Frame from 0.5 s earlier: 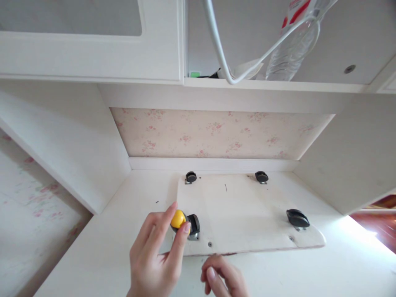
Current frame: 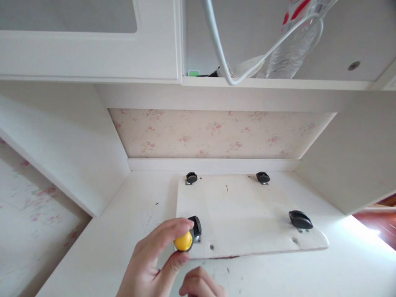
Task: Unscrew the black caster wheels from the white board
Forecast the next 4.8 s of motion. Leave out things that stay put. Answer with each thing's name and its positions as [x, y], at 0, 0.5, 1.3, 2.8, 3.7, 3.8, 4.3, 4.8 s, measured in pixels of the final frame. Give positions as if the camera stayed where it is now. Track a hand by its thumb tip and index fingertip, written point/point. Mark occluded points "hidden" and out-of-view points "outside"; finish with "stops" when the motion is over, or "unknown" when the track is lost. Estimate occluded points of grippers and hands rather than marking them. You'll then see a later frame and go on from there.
yellow and black screwdriver: [183, 241] [188, 232] [193, 226] [186, 219] [185, 216] [184, 218] [183, 215] [188, 219]
left hand: [183, 250]/[191, 231] [179, 243]/[190, 213] [197, 230]/[201, 214] [195, 225]/[189, 213] [195, 220]/[187, 202] [192, 221]/[192, 191] [185, 216]/[190, 190] [191, 226]/[197, 202]

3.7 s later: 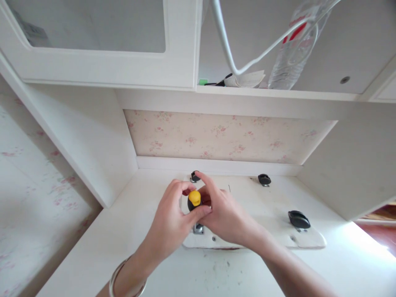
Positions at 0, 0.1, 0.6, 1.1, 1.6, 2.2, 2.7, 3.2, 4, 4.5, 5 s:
yellow and black screwdriver: [194, 201] [194, 202] [193, 199] [198, 202] [194, 200] [189, 203] [199, 203] [196, 202] [194, 208] [208, 205] [213, 216]
left hand: [204, 205]/[197, 190] [201, 204]/[201, 180] [195, 200]/[199, 180] [201, 207]/[205, 189] [194, 201]/[198, 183] [195, 203]/[185, 190] [192, 207]/[197, 192] [196, 205]/[197, 190] [200, 214]/[196, 201] [190, 207]/[196, 196] [178, 225]/[181, 224]
right hand: [200, 214]/[195, 174] [198, 216]/[194, 170] [201, 209]/[200, 167] [199, 218]/[196, 178] [198, 214]/[199, 175] [202, 210]/[203, 178] [199, 216]/[210, 178] [205, 209]/[204, 190] [209, 210]/[209, 193] [203, 215]/[204, 191] [218, 228]/[208, 198]

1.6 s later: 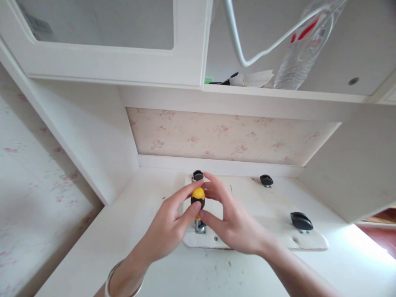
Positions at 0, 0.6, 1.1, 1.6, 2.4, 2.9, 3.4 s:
yellow and black screwdriver: [198, 200] [193, 203] [203, 203] [201, 202] [198, 208] [212, 205] [218, 216]
left hand: [199, 201]/[203, 183] [200, 202]/[189, 190] [197, 207]/[202, 192] [200, 205]/[202, 189] [205, 215]/[200, 201] [194, 207]/[200, 196] [181, 224]/[184, 223]
right hand: [202, 214]/[203, 175] [207, 210]/[208, 178] [203, 216]/[215, 178] [210, 210]/[209, 190] [214, 211]/[213, 193] [207, 216]/[208, 191] [223, 229]/[214, 199]

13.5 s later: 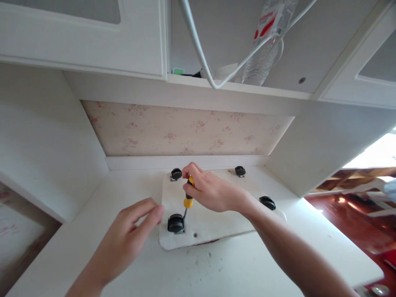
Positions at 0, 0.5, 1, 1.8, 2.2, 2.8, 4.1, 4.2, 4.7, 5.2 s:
yellow and black screwdriver: [189, 195] [189, 193] [188, 203] [191, 206] [184, 202] [188, 201] [184, 197] [183, 198] [186, 194] [186, 197]
left hand: [160, 214]/[160, 215] [190, 199]/[190, 200] [189, 204]/[190, 208] [190, 207]/[186, 213] [192, 207]/[188, 202] [190, 205]/[189, 201] [191, 205]/[187, 197] [190, 205]/[185, 200] [189, 205]/[188, 199] [191, 205]/[193, 203]
right hand: [188, 184]/[185, 181] [179, 181]/[190, 176] [189, 197]/[180, 188] [190, 197]/[182, 194] [190, 194]/[191, 193] [187, 193]/[192, 185] [191, 194]/[189, 193] [189, 198]/[187, 195] [184, 193]/[190, 188] [198, 191]/[193, 193]

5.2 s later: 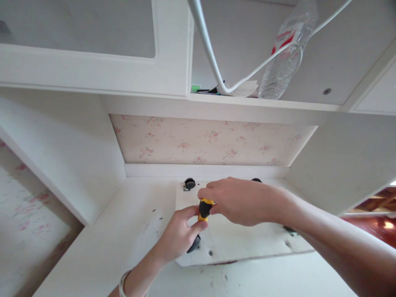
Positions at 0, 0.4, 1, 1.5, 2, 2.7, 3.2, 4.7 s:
right hand: [217, 207]/[212, 208] [211, 211]/[209, 209] [212, 215]/[210, 212] [212, 216]/[208, 213] [219, 217]/[208, 217] [207, 215]/[208, 206] [209, 213]/[207, 210] [214, 203]/[206, 196]

